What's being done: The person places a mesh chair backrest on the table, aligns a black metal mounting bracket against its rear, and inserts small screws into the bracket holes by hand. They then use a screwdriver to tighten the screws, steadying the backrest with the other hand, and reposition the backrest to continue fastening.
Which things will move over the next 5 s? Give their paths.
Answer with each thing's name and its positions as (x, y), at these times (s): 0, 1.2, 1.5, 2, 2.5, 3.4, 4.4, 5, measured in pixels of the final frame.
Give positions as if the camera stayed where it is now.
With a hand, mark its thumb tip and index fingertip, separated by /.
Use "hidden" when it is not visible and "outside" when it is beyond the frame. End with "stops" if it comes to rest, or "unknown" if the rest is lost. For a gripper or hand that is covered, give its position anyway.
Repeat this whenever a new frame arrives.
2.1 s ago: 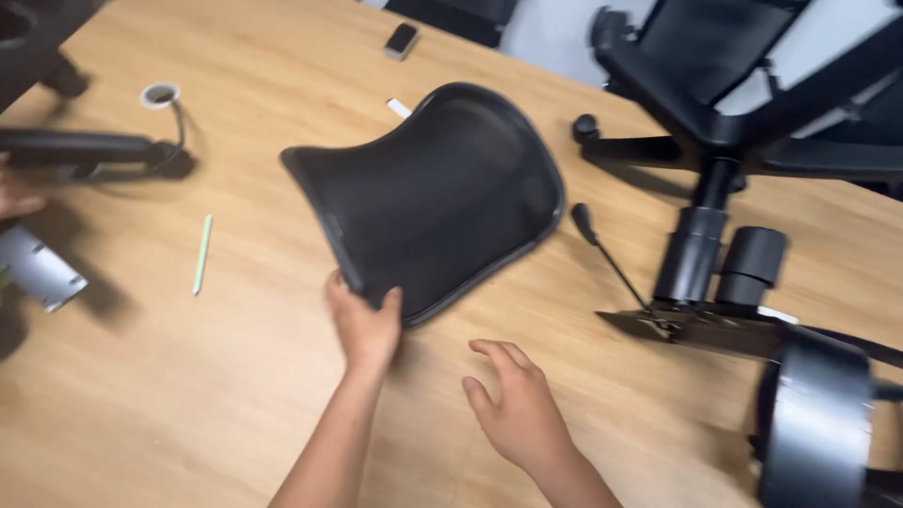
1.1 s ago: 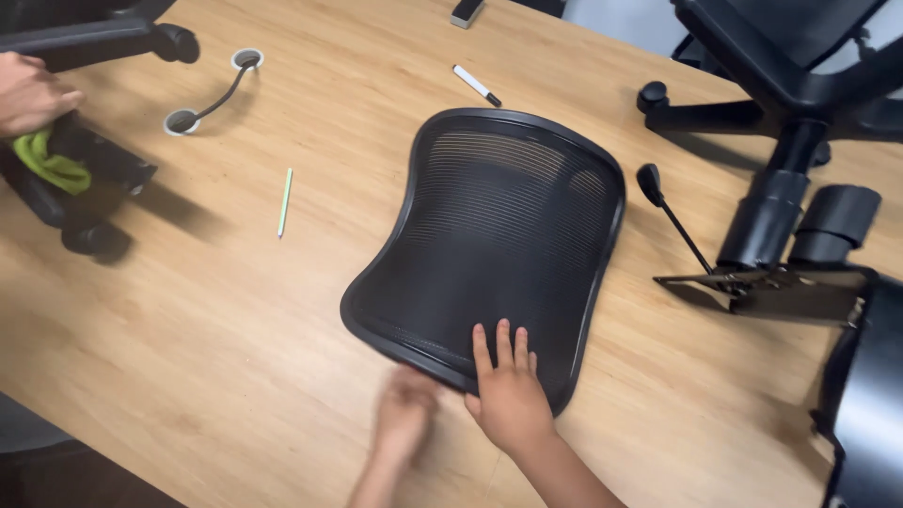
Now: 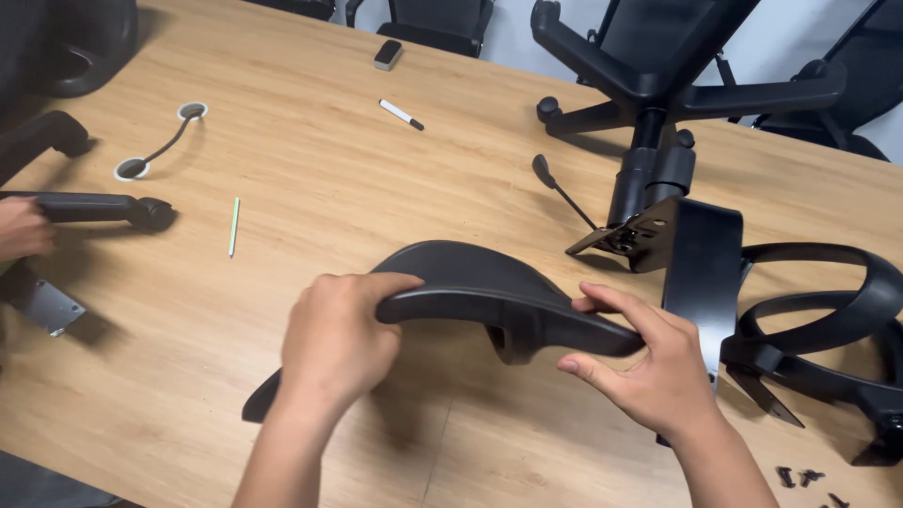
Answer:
black mesh chair backrest: (444, 303) (393, 443) (454, 463) (567, 477) (581, 475) (579, 464) (598, 466) (633, 483)
chair base with black metal mounting bracket: (646, 183) (646, 183) (646, 183) (646, 183) (646, 183) (646, 183) (646, 183) (669, 184)
left hand: (381, 321)/(418, 276) (312, 360)/(307, 336) (356, 364)/(350, 343) (468, 400)/(451, 389) (473, 412)/(454, 370) (587, 400)/(569, 393) (605, 350)/(616, 375) (667, 410)/(658, 386)
right hand: (561, 362)/(583, 287) (551, 364)/(552, 331) (590, 397)/(607, 354) (678, 428)/(695, 403) (647, 415)/(630, 409) (623, 427)/(621, 414) (672, 382)/(646, 404) (672, 420)/(660, 391)

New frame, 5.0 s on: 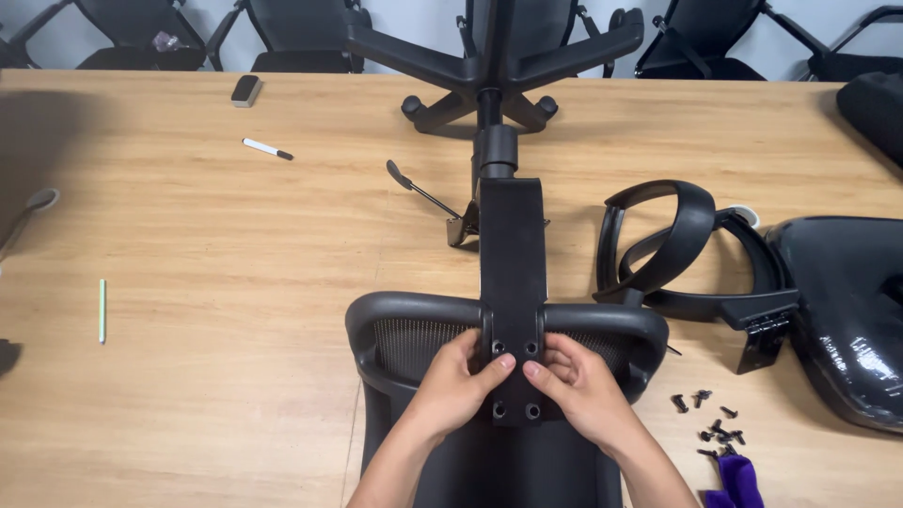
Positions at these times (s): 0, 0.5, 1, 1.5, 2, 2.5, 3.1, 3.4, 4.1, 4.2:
black mesh chair backrest: (501, 435) (499, 438) (489, 443) (498, 454) stops
left hand: (511, 360)/(511, 340) (512, 360)/(508, 350) (506, 366)/(504, 345) (501, 378)/(493, 360) (504, 376)/(502, 361) (504, 391)/(504, 355) stops
right hand: (526, 367)/(522, 344) (525, 368)/(520, 346) (520, 375)/(516, 345) (516, 386)/(517, 359) (518, 381)/(516, 365) (513, 394)/(514, 363) stops

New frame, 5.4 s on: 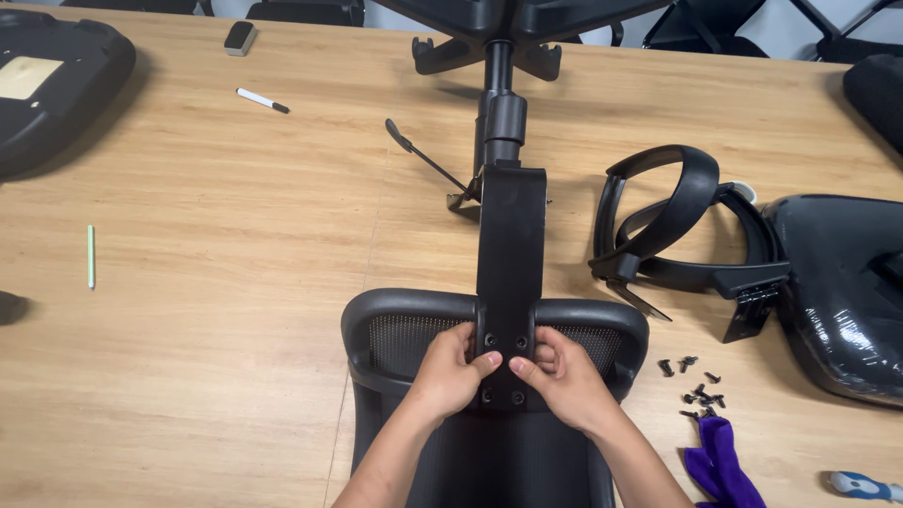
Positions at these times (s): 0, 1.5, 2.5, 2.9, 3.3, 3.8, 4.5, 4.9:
left hand: (499, 355)/(501, 335) (499, 352)/(497, 334) (478, 357)/(472, 337) (489, 352)/(480, 333) (485, 353)/(475, 331) (488, 352)/(476, 328) (491, 354)/(483, 328) (513, 364)/(492, 345)
right hand: (513, 361)/(513, 338) (514, 356)/(511, 336) (494, 362)/(500, 328) (495, 361)/(499, 327) (498, 366)/(501, 330) (666, 338)/(673, 333) (653, 353)/(658, 345) (656, 355)/(654, 341)

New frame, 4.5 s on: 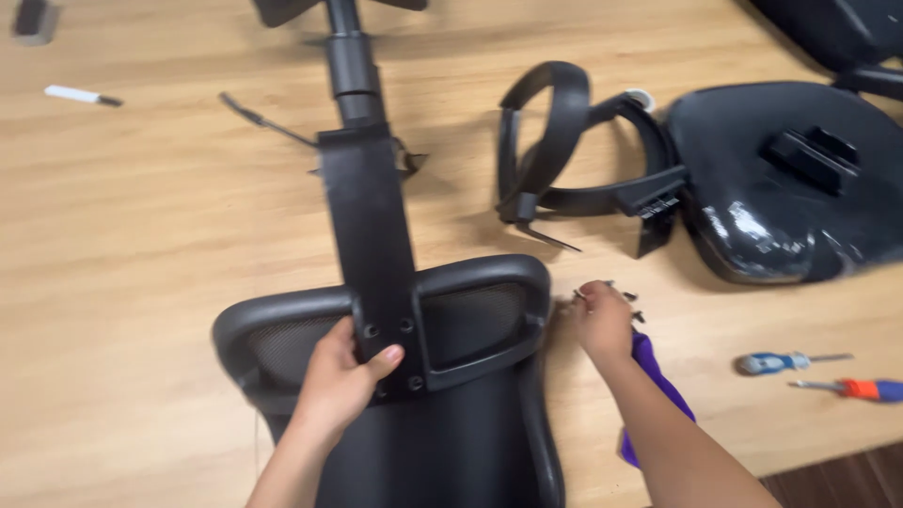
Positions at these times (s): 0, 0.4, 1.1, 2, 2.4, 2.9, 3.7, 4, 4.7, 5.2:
black mesh chair backrest: (402, 413) (409, 425) stops
chair base with black metal mounting bracket: (356, 83) (353, 96) stops
small black screw: (580, 295) (560, 300) (444, 327) (425, 334) (428, 335) (429, 336) hidden hidden hidden hidden
left hand: (399, 350)/(389, 321) (417, 358)/(396, 340) (420, 362)/(398, 344) stops
right hand: (580, 299)/(584, 290) (570, 310)/(567, 296) (456, 334)/(449, 312) (428, 344)/(422, 327) (422, 347)/(429, 329) (416, 344)/(436, 339) (412, 347)/(447, 347) (417, 334)/(446, 346) (413, 341)/(442, 341) (411, 334)/(451, 345)

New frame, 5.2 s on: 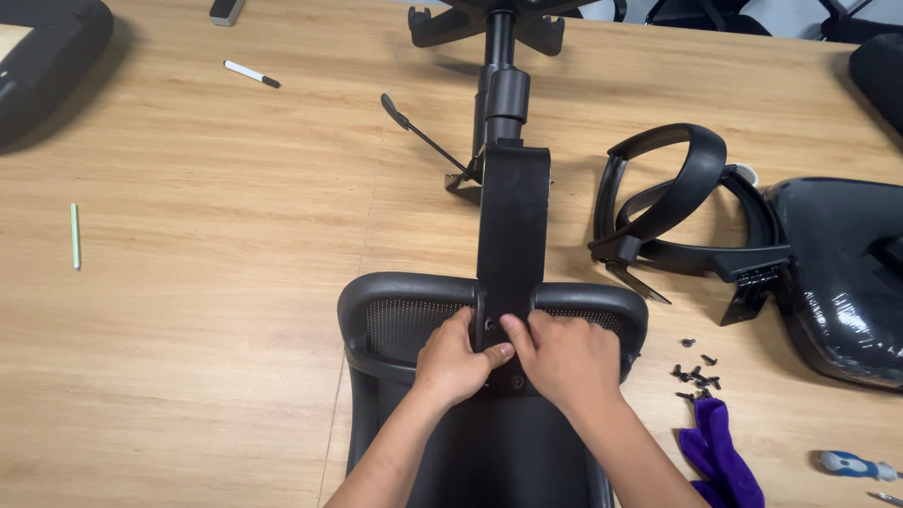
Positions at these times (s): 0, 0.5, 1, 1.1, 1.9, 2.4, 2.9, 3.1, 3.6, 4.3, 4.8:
right hand: (507, 322)/(540, 341) (513, 324)/(535, 329) (510, 324)/(537, 336) (513, 324)/(535, 339) (510, 326)/(536, 334) (512, 323)/(537, 337) (515, 314)/(531, 330) (567, 319)/(574, 330) (675, 392)/(680, 380) (664, 399)/(664, 394) (663, 390)/(669, 388)

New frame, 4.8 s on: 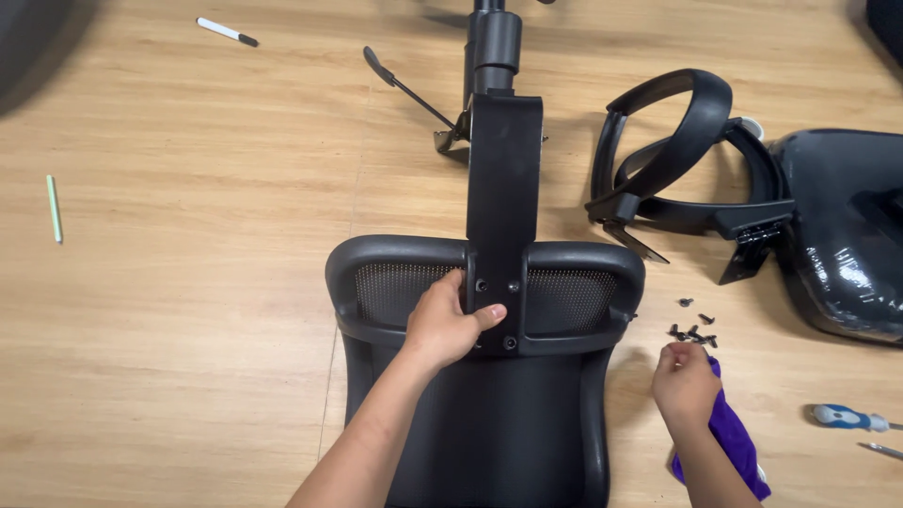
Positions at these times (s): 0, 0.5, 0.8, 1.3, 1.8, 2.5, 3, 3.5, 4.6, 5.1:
small black screw: hidden (550, 318) (551, 310) (552, 309) (527, 339) (521, 344) hidden hidden (517, 347) (518, 350)
right hand: (665, 352)/(671, 351) (557, 324)/(558, 312) (542, 313)/(545, 308) (543, 310)/(548, 304) (530, 346)/(527, 332) (523, 351)/(524, 340) (528, 363)/(511, 339) (508, 338)/(532, 350) (504, 348)/(526, 352) (509, 352)/(532, 357)

